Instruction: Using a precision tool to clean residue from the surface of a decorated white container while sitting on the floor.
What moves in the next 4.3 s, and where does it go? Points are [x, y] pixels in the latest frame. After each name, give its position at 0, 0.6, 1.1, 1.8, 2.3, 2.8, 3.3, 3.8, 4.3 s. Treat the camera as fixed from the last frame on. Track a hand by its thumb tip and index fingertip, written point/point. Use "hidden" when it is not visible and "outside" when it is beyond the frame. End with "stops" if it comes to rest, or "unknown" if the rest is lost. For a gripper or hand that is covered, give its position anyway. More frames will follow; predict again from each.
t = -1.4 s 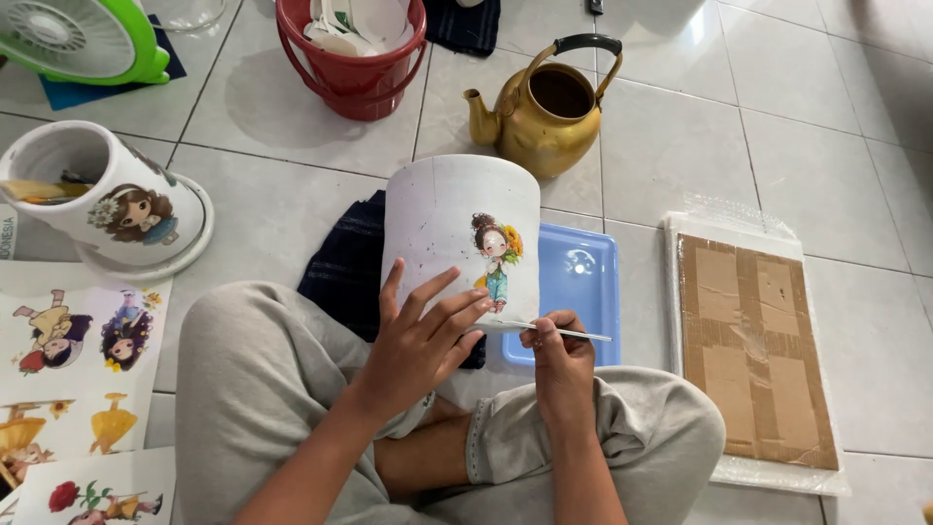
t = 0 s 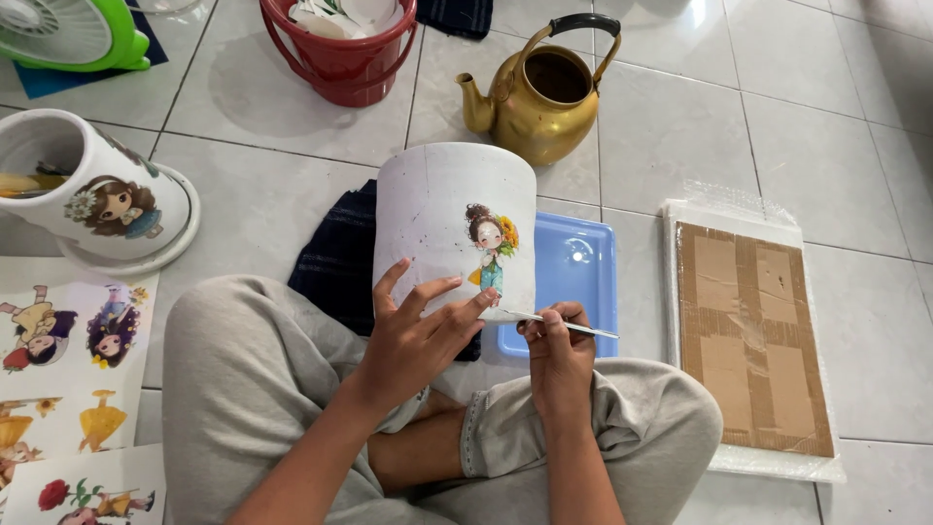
thin metal precision knife: [563, 324] [565, 325] [589, 332] [594, 306] [581, 293] [570, 282] [553, 311] [536, 316] [555, 320]
left hand: [480, 320]/[493, 296] [482, 319]/[498, 296] [474, 333]/[480, 309] [371, 95]/[339, 59] outside [284, 40]/[283, 31] [349, 233]/[372, 241] [340, 229]/[387, 260] [336, 234]/[379, 257]
right hand: [549, 311]/[551, 316] [555, 313]/[556, 317] [585, 322]/[579, 325] [597, 294]/[581, 280] unknown

